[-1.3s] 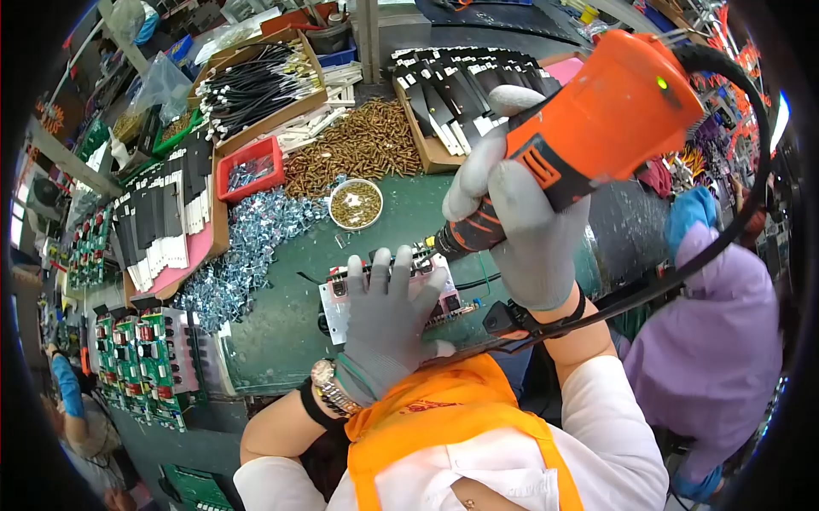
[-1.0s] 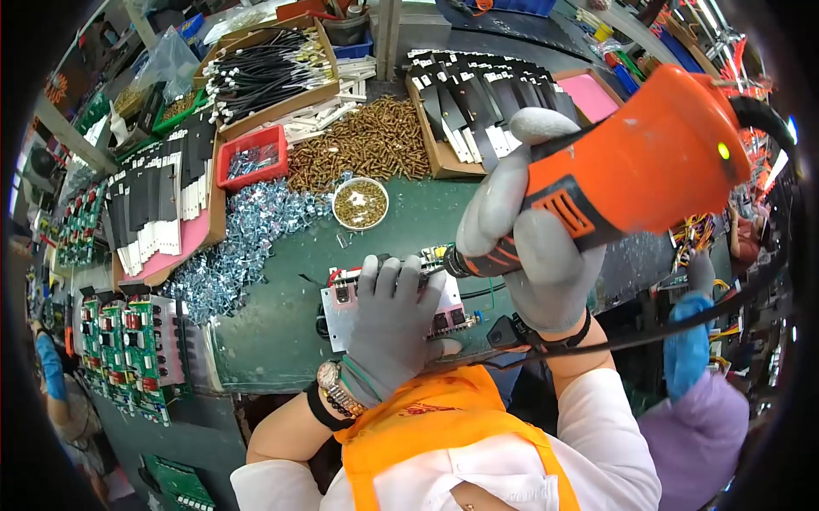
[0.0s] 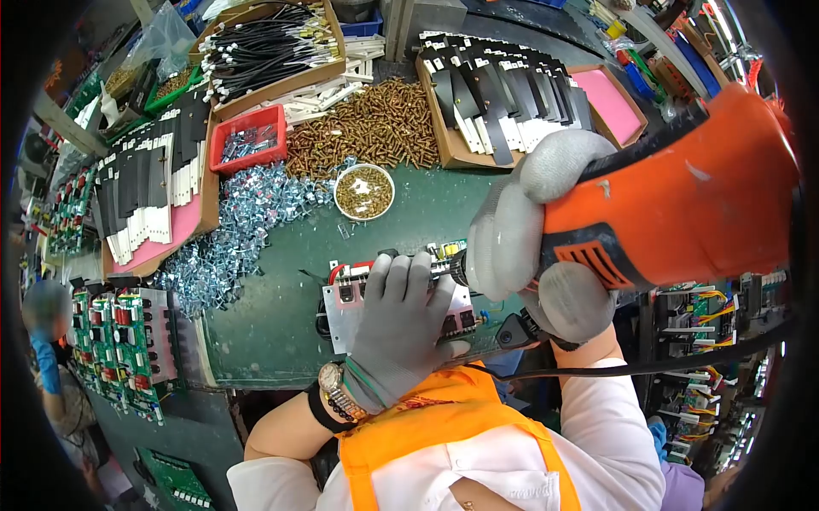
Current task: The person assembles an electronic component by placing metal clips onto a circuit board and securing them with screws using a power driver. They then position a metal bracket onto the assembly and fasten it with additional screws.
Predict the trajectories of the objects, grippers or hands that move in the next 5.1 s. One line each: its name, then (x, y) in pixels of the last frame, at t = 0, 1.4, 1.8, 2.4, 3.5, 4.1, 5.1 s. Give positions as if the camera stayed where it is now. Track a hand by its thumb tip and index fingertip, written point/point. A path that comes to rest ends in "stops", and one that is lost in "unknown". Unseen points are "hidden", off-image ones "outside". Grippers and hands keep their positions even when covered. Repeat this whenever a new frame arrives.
orange power screwdriver: (633, 217) outside outside (615, 408) (495, 218) (402, 231) (574, 472)
small silver metal clip: hidden (345, 367) (338, 364) (356, 322) (345, 288) (337, 292) hidden
left hand: (459, 344)/(447, 279) (343, 369)/(357, 349) (334, 362)/(348, 346) (346, 318)/(360, 307) (358, 361)/(345, 290) (358, 360)/(342, 293) (283, 321)/(289, 302)
right hand: (537, 279)/(512, 123) outside/(719, 463) unknown

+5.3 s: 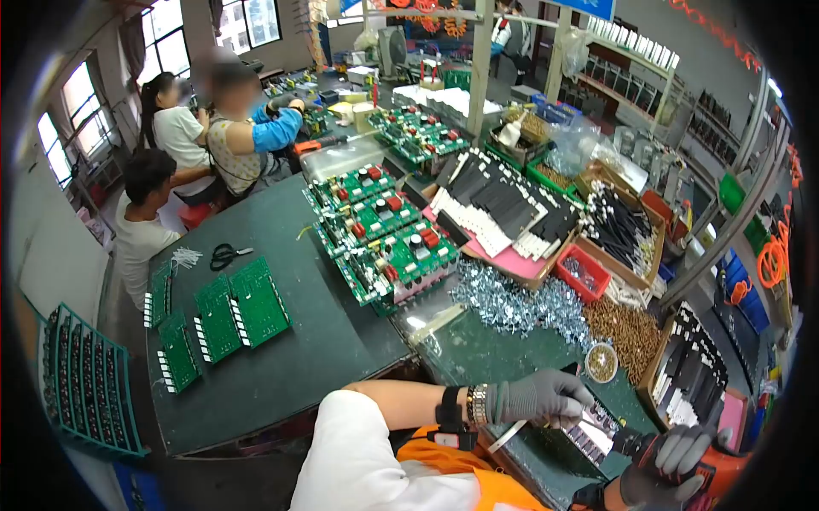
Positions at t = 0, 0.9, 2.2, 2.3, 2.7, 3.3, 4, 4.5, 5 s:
orange power screwdriver: (685, 465) (683, 488) (686, 436) (686, 435) (682, 433) (681, 425) (671, 400) (660, 407) (687, 443)
small silver metal clip: (582, 411) (582, 434) (570, 425) (570, 425) (567, 424) (568, 426) (567, 427) (569, 427) (574, 426)
left hand: (579, 411)/(586, 407) (584, 429)/(576, 436) (540, 456)/(566, 447) (543, 453)/(568, 443) (546, 452)/(574, 436) (547, 452)/(572, 436) (552, 446)/(568, 437) (556, 443)/(562, 437) (526, 334)/(521, 332)
right hand: (697, 481)/(682, 467) (698, 485)/(680, 486) (685, 444)/(710, 392) (682, 445)/(710, 390) (675, 449)/(708, 389) (665, 443)/(701, 384) (654, 437)/(684, 374) (643, 432)/(667, 391) (675, 461)/(708, 403)

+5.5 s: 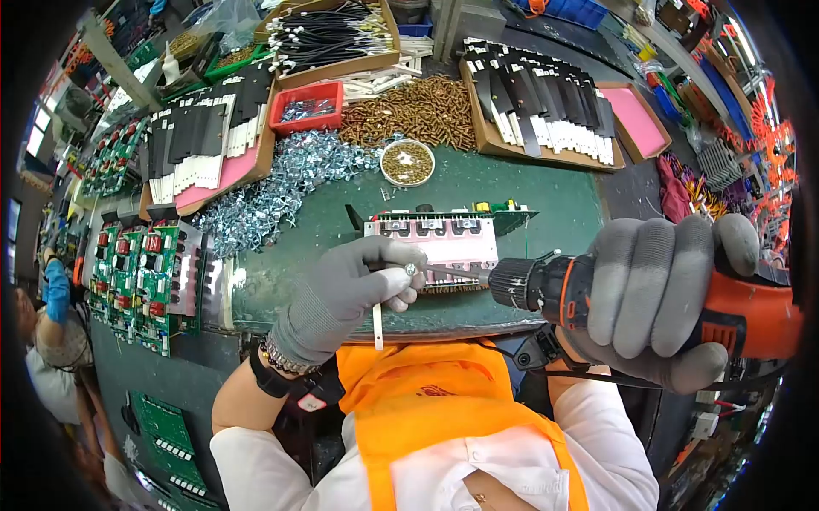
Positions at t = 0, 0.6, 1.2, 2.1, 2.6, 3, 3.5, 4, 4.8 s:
orange power screwdriver: (672, 304) (679, 300) (650, 225) (574, 244) (580, 271) (672, 263) (706, 324) (702, 326) (687, 254)
small silver metal clip: (413, 268) (427, 278) (445, 274) (448, 282) (451, 274) stops
small silver metal clip: hidden hidden hidden hidden hidden (307, 216) (460, 296) (464, 299) (488, 279)
left hand: (402, 278)/(415, 263) (422, 286)/(426, 271) (446, 303)/(445, 265) (449, 312)/(459, 288) (298, 229)/(305, 218) (311, 214)/(308, 203) (453, 304)/(470, 284) (460, 304)/(463, 294) (482, 305)/(490, 271)
right hand: (704, 381)/(750, 215) (724, 362)/(729, 171) (622, 252)/(606, 137) (539, 358)/(530, 209) (528, 340)/(531, 198) (642, 309)/(653, 143) (729, 375)/(770, 263) (714, 391)/(750, 282) (672, 266)/(662, 168)

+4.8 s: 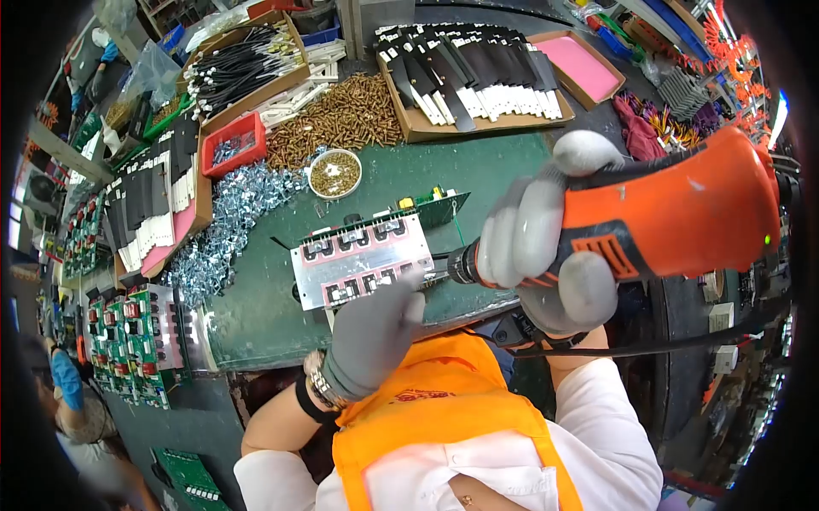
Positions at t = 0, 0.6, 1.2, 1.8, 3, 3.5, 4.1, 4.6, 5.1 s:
orange power screwdriver: (621, 227) (555, 257) (519, 285) (670, 205) (727, 265) (711, 211) (664, 166) (615, 134) (632, 152)
brass screw: hidden hidden hidden hidden hidden (431, 233) (409, 224) (406, 134) (402, 146)
left hand: (418, 309)/(418, 273) (430, 314)/(431, 296) (432, 312)/(428, 298) (379, 137)/(376, 136) (433, 222)/(438, 199) (431, 216)/(437, 196) (403, 220)/(412, 215) (347, 84)/(344, 69) (327, 87)/(319, 86)
right hand: (588, 256)/(564, 112) (481, 341)/(468, 201) (444, 374)/(432, 251) (660, 266)/(622, 134) (718, 305)/(730, 199) (733, 256)/(728, 149) (712, 203)/(695, 108) (665, 130)/(644, 83) (683, 152)/(657, 93)

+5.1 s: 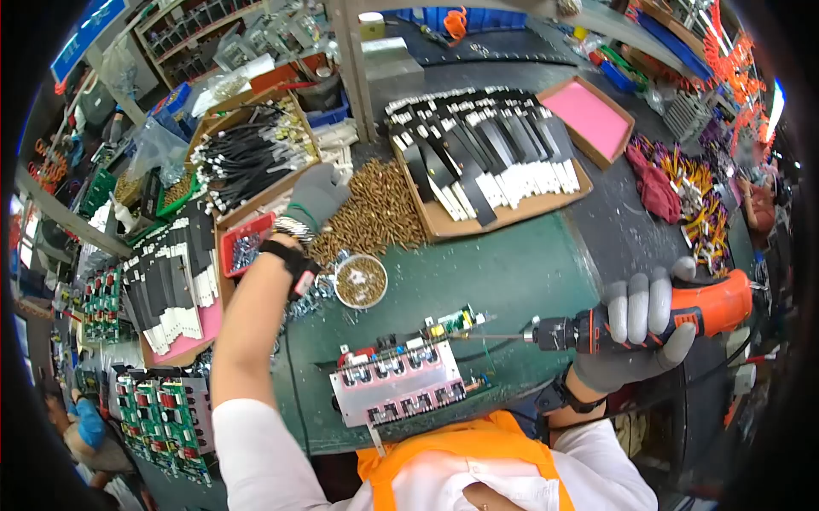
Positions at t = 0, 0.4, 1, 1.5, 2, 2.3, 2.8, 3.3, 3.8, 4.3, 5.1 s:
orange power screwdriver: (653, 319) (652, 379) (635, 386) (619, 383) (618, 393) (659, 386) (749, 375) hidden (742, 375) (651, 339) (576, 352)
short white metal bracket: hidden (440, 333) (446, 340) (445, 342) (443, 343) (443, 343) (443, 343) (443, 343) (443, 343) (447, 349) (446, 340)
brass screw: (442, 337) (460, 388) (457, 407) (441, 415) (444, 417) hidden hidden hidden hidden hidden hidden
left hand: (344, 188)/(335, 186) (442, 334)/(447, 292) (444, 328)/(439, 308) (444, 326)/(438, 308) (424, 265)/(420, 250) (403, 241)/(405, 241) (428, 317)/(435, 302) (450, 375)/(458, 363) (457, 402)/(455, 372) (446, 363)/(444, 297) (432, 344)/(443, 302)
right hand: (698, 324)/(689, 246) (654, 436)/(684, 328) (614, 458)/(634, 334) (555, 476)/(569, 382) (579, 467)/(585, 361) (633, 445)/(659, 337) (673, 407)/(697, 310) (668, 440)/(688, 341) (700, 393)/(704, 297) (647, 369)/(647, 273) (491, 400)/(487, 281)

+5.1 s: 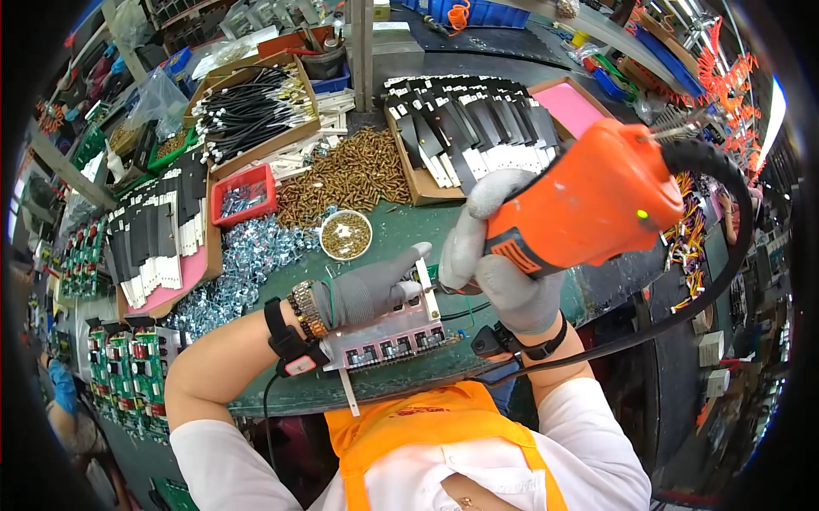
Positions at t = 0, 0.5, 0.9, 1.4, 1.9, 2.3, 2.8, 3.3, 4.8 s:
orange power screwdriver: (563, 217) (597, 272) (555, 299) (530, 297) (623, 327) (523, 259) (609, 301) stops
long black-sleeved metal strip: hidden hidden hidden hidden (168, 246) (175, 230) (345, 324) (368, 334) (372, 329)
left hand: (414, 293)/(426, 253) (414, 288)/(426, 246) (302, 216)/(292, 185) (178, 267)/(176, 270) (192, 256)/(189, 258) (191, 250)/(197, 234) (331, 360)/(345, 371) (337, 362)/(362, 373) (358, 380)/(380, 389)
right hand: (489, 271)/(481, 175) (525, 329)/(520, 219) (505, 352)/(504, 257) (481, 337)/(485, 243) (607, 379)/(601, 260) (546, 266)/(546, 236) (387, 281)/(365, 269) (413, 311)/(390, 293) (431, 305)/(421, 291)

